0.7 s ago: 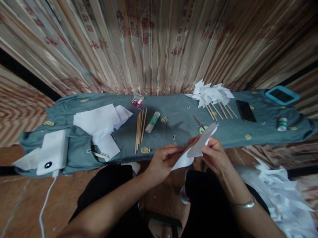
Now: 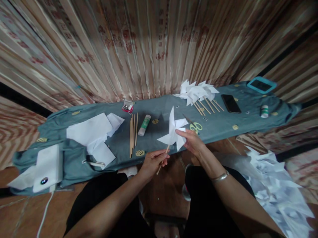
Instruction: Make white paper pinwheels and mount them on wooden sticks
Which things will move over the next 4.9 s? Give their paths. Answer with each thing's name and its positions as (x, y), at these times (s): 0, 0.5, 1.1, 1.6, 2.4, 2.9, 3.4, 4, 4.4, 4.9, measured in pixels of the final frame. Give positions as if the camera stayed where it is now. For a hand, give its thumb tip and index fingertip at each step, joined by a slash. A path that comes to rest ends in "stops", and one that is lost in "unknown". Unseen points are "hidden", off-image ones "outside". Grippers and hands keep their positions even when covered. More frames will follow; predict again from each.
white paper pinwheel on a wooden stick: (174, 130) (169, 124) (167, 122) (168, 121) (168, 122) (165, 121) (165, 121) (168, 122) (166, 120) (169, 121)
left hand: (171, 153)/(171, 151) (168, 146)/(167, 144) (168, 145)/(166, 143) (169, 145)/(167, 141) (166, 147)/(164, 143) (165, 145)/(163, 141) (166, 146)/(164, 141) (168, 146)/(166, 142) (166, 145)/(164, 141) (168, 146)/(167, 143)
right hand: (175, 131)/(174, 131) (178, 126)/(178, 129) (174, 129)/(175, 131) (172, 130)/(171, 134) (179, 125)/(179, 125) (177, 128)/(177, 132) (173, 131)/(173, 135) (169, 134)/(168, 139) (181, 124)/(180, 130) (182, 125)/(180, 127)

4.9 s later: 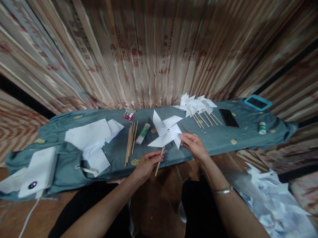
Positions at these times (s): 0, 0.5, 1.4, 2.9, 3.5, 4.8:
right hand: (180, 135)/(179, 138) (176, 138)/(177, 142) (167, 145)/(168, 151) (184, 137)/(184, 140) (181, 141)/(179, 143) (184, 138)/(182, 144)

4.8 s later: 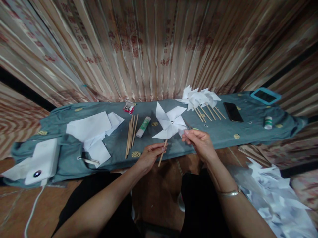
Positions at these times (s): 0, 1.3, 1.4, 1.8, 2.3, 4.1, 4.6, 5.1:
white paper pinwheel on a wooden stick: (171, 123) (169, 121) (169, 121) (172, 121) (171, 118) (188, 99) (186, 100) (182, 104)
left hand: (168, 148)/(167, 145) (167, 147)/(166, 143) (167, 147)/(166, 143) (169, 147)/(168, 143) (172, 143)/(171, 140) (162, 141)/(162, 139) (160, 145)/(159, 151) (143, 140)/(148, 138)
right hand: (184, 131)/(182, 137) (174, 136)/(175, 138) (173, 136)/(174, 139) (170, 138)/(171, 143) (168, 139)/(167, 140) (189, 110)/(191, 111) (189, 109)/(192, 109) unknown

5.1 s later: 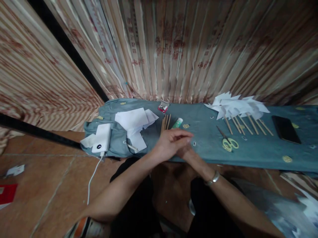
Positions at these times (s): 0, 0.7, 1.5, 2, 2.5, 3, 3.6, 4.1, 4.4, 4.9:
white square paper sheet: (135, 118) (135, 118) (135, 118) (136, 117) (136, 119) (139, 122) (119, 104) (96, 91) (148, 125) (213, 142)
left hand: (188, 138)/(191, 137) (131, 134)/(130, 125) (130, 131)/(130, 127) (132, 128)/(133, 124) (130, 126)/(133, 126) (130, 124)/(131, 126) (114, 113)/(113, 115) (96, 111)/(93, 112) (139, 134)/(140, 133) (199, 146)/(201, 146)

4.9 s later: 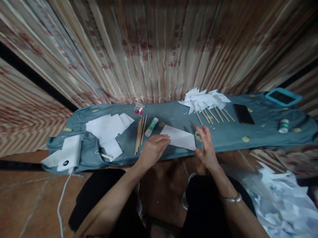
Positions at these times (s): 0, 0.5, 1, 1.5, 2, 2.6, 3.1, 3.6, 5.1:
white square paper sheet: (178, 138) (176, 140) (172, 137) (171, 136) (169, 136) (170, 135) (169, 135) (168, 134) (171, 137)
left hand: (168, 144)/(171, 143) (165, 147)/(169, 147) (166, 150)/(168, 147) (162, 142)/(164, 144) (161, 140)/(162, 133) (168, 145)/(171, 137) (174, 154)/(173, 140) (172, 154)/(173, 140) (162, 156)/(163, 142)
right hand: (190, 143)/(195, 130) (191, 150)/(185, 143) (183, 145)/(181, 145) (180, 136)/(179, 137) (177, 133)/(176, 136) (177, 133)/(176, 135) (177, 133)/(176, 135) (177, 132)/(176, 133) (183, 135)/(182, 130)

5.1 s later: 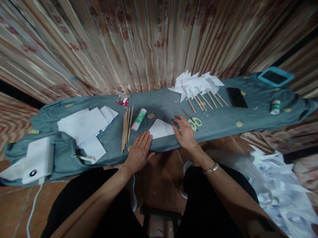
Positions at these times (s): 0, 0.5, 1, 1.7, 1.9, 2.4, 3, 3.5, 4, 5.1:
white square paper sheet: (160, 130) (158, 130) (158, 130) (157, 131) (157, 131) (157, 131) (157, 131) (158, 130) (160, 131) (169, 123)
left hand: (153, 152)/(152, 136) (152, 152)/(152, 136) (152, 153)/(152, 137) (152, 153)/(152, 137) (152, 152)/(152, 137) (152, 152)/(152, 137) (152, 152)/(152, 136) (150, 151)/(152, 136) (145, 155)/(145, 139) (167, 137)/(175, 123)
right hand: (174, 126)/(173, 120) (162, 124)/(160, 121) (158, 119)/(158, 120) (159, 120)/(157, 120) (159, 121)/(157, 121) (159, 120)/(157, 120) (156, 123)/(154, 117) (163, 130)/(164, 121) (182, 130)/(179, 122) (180, 135)/(176, 134)

